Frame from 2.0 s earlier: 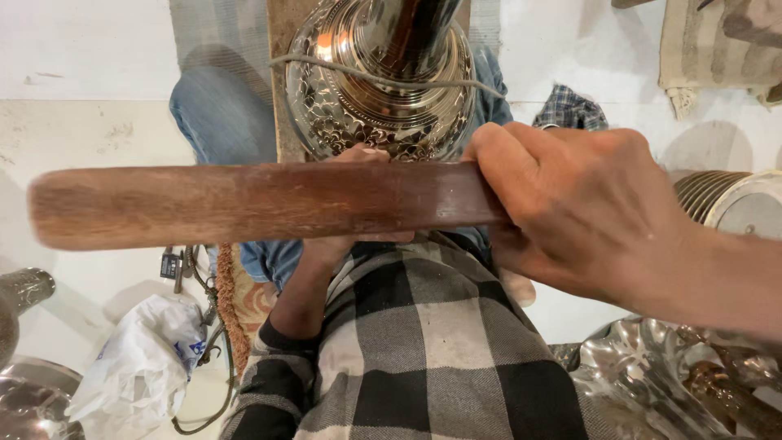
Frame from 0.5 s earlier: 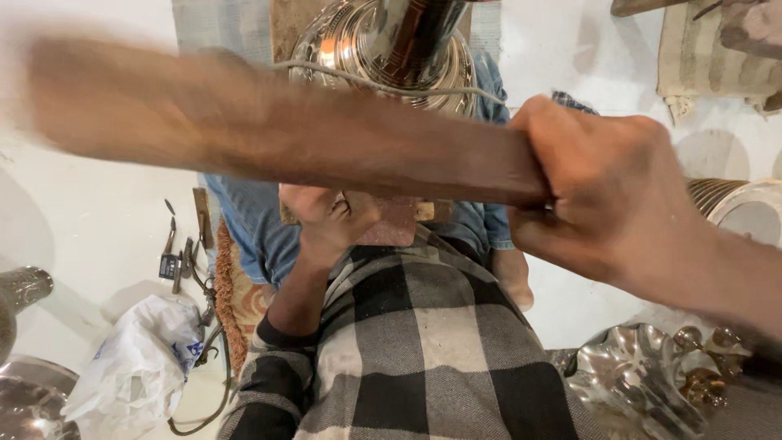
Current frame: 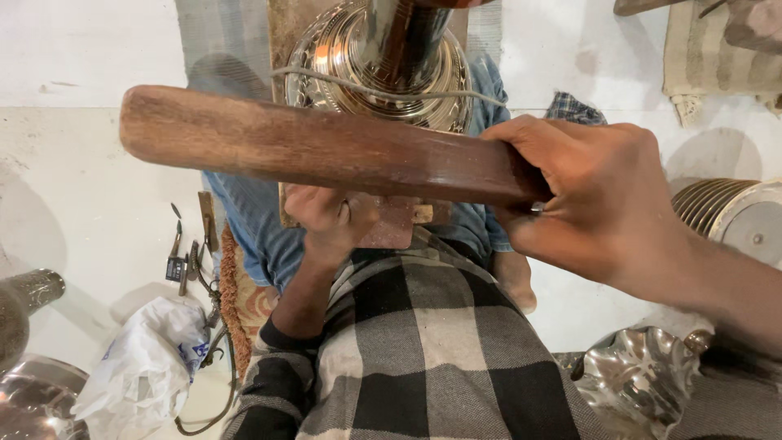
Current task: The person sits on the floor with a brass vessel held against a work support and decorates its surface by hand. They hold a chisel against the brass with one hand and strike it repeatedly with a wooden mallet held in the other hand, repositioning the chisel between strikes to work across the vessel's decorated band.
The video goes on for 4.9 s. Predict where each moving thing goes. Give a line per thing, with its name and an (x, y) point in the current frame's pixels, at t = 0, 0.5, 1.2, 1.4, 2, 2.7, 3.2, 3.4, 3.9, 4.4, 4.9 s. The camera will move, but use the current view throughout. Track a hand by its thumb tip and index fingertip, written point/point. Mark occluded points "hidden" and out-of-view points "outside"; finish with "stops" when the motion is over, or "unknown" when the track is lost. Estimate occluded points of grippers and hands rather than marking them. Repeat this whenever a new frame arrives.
wooden mallet stick: (336, 149) (360, 147) (387, 110) (395, 122) (406, 130) (474, 127) (475, 115) (483, 114) (472, 66) (423, 56) (594, 19)
left hand: (342, 184)/(358, 159) (412, 176)/(397, 156) (446, 152)/(424, 114) (450, 158)/(433, 113) (458, 159)/(446, 139) (452, 135)/(467, 128) (452, 146)/(465, 130) (448, 133)/(468, 119) (429, 100)/(464, 83) (404, 110)/(429, 78) (431, 65)/(449, 42)
right hand: (518, 206)/(494, 156) (550, 157)/(567, 125) (582, 125)/(596, 91) (582, 130)/(600, 102) (583, 141)/(594, 113) (586, 145)/(601, 132) (594, 154)/(603, 125) (587, 154)/(598, 125) (560, 124)/(575, 94) (532, 100)/(546, 65) (529, 98)/(545, 91)

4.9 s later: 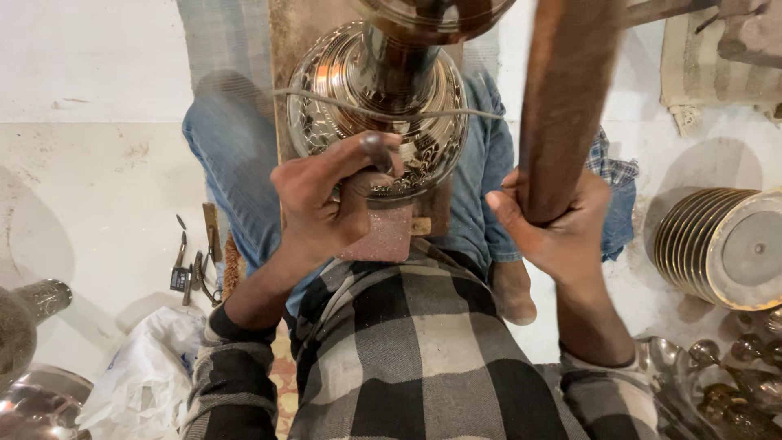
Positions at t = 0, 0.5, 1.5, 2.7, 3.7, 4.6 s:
wooden mallet stick: (565, 104) (500, 99) (444, 139) (535, 127) (696, 61) (571, 122)
small metal chisel: (378, 152) (463, 164) hidden hidden (504, 113) (494, 64)
left hand: (368, 156)/(383, 134) (410, 165)/(450, 132) (401, 179)/(430, 156) (436, 167)/(477, 137) (428, 112)/(506, 84) (429, 78)/(491, 42)
right hand: (492, 193)/(511, 185) (544, 186)/(575, 167) (577, 191)/(593, 160) (619, 197)/(648, 160) (585, 176)/(603, 175) (597, 175)/(614, 162)

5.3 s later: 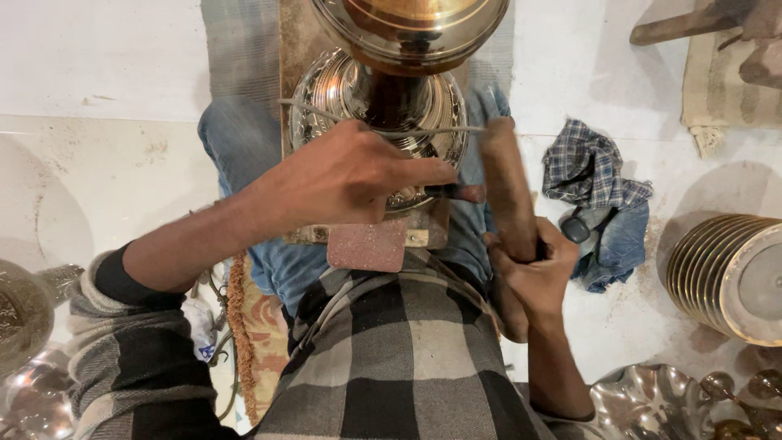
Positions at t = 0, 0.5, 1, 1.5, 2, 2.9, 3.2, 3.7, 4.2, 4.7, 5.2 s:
wooden mallet stick: (511, 193) (556, 225) (580, 236) (547, 212) (631, 234) (628, 206) (672, 237) (688, 244) (548, 222) (507, 238) (620, 272)
small metal chisel: (450, 192) (461, 197) (455, 194) (471, 177) (487, 162) (543, 152) (540, 161) (518, 163) (499, 185) (467, 209) (465, 209)
left hand: (399, 177)/(460, 171) (399, 175)/(464, 175) (394, 169)/(459, 167) (408, 156)/(477, 150) (426, 135)/(491, 137) (474, 121)/(544, 129) (472, 136)/(539, 128) (463, 152)/(509, 136) (440, 177)/(488, 156) (394, 192)/(472, 187) (403, 190)/(469, 187)
right hand: (492, 239)/(509, 237) (534, 245)/(551, 251) (521, 251)/(537, 251) (524, 237)/(549, 259) (530, 214)/(553, 240) (545, 217)/(561, 218) (564, 213)/(588, 214) (553, 219)/(572, 234) (534, 248)/(544, 251) (464, 267)/(484, 260) (519, 266)/(532, 266)

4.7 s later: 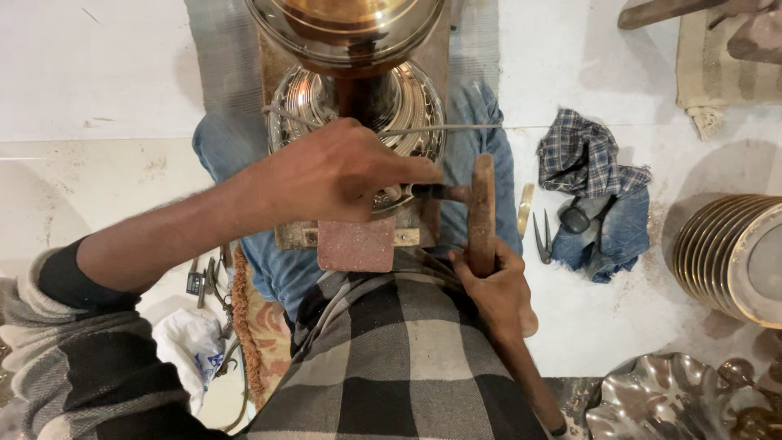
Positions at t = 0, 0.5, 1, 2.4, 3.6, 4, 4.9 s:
wooden mallet stick: (483, 218) (577, 238) (541, 234) (575, 195) (647, 235) (640, 230) (485, 135)
small metal chisel: (437, 192) (435, 192) (440, 197) (526, 172) (596, 173) (564, 178) (110, 173)
left hand: (373, 181)/(440, 172) (381, 179)/(437, 172) (390, 185)/(440, 176) (470, 145)/(519, 147) (525, 156)/(596, 151) (490, 156)/(549, 156) (124, 162)/(101, 150)
right hand: (445, 246)/(464, 239) (490, 240)/(500, 239) (492, 243)/(507, 240) (550, 196)/(557, 187) (588, 204)/(613, 191) (573, 200)/(585, 204) (399, 186)/(413, 155)

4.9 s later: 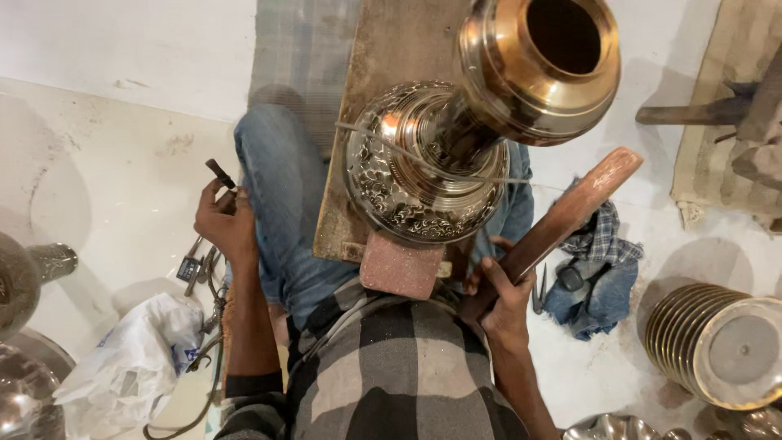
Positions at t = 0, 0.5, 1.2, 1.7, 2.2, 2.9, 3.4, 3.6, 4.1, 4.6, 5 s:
wooden mallet stick: (556, 226) (623, 215) (657, 215) (681, 205) (704, 205) (751, 152) (708, 262) (708, 235) outside (756, 223) (752, 221)
small metal chisel: (225, 180) (352, 107) (348, 61) (372, 42) (361, 66) (585, 187) (666, 257) (663, 246) (662, 246) (664, 241) (668, 242)
engraved brass vessel: (455, 141) (518, 124) (522, 141) (529, 130) (533, 124) (522, 108) stops
grey cord: (428, 166) (463, 149) (461, 143) (471, 134) (476, 123) (505, 128) stops
left hand: (239, 173)/(223, 159) (366, 144)/(364, 113) (364, 100)/(373, 61) (390, 68)/(400, 37) (372, 96)/(379, 68) (565, 200)/(617, 174) (627, 262)/(680, 234) (609, 239)/(673, 223) (618, 258)/(652, 227) (628, 242)/(679, 215) (616, 231)/(681, 216)
right hand: (480, 248)/(489, 224) (532, 247)/(558, 200) (589, 250)/(593, 226) (593, 244)/(611, 199) (608, 238)/(599, 195) (620, 227)/(632, 207) (619, 299)/(630, 290) (671, 307)/(708, 294) (780, 323)/outside (780, 302)/outside (773, 309)/outside

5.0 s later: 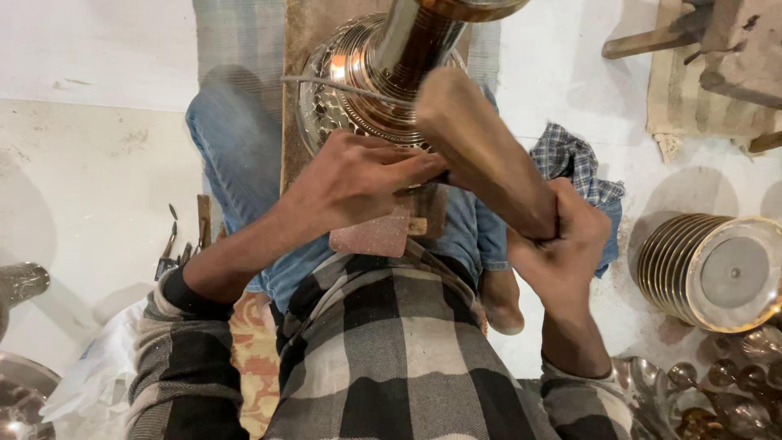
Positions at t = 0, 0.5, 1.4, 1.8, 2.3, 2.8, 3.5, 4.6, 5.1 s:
wooden mallet stick: (489, 155) (568, 169) (471, 171) (502, 146) (357, 147) (275, 160) (284, 150) (261, 178) (219, 195)
small metal chisel: (445, 178) (452, 179) (387, 144) (352, 125) hidden hidden hidden hidden hidden
left hand: (413, 176)/(444, 158) (417, 188)/(451, 163) (418, 185)/(441, 163) (364, 147)/(358, 112) (328, 169)/(334, 161) (355, 185)/(347, 171) (337, 175)/(346, 165) (354, 186)/(346, 154) (370, 185)/(355, 166)
right hand: (508, 217)/(523, 205) (507, 227)/(521, 208) (502, 222)/(520, 213) (479, 225)/(491, 221) (475, 214)/(462, 157) (453, 167)/(453, 135) (440, 162)/(456, 139) (420, 161)/(438, 137) (435, 167)/(449, 142)

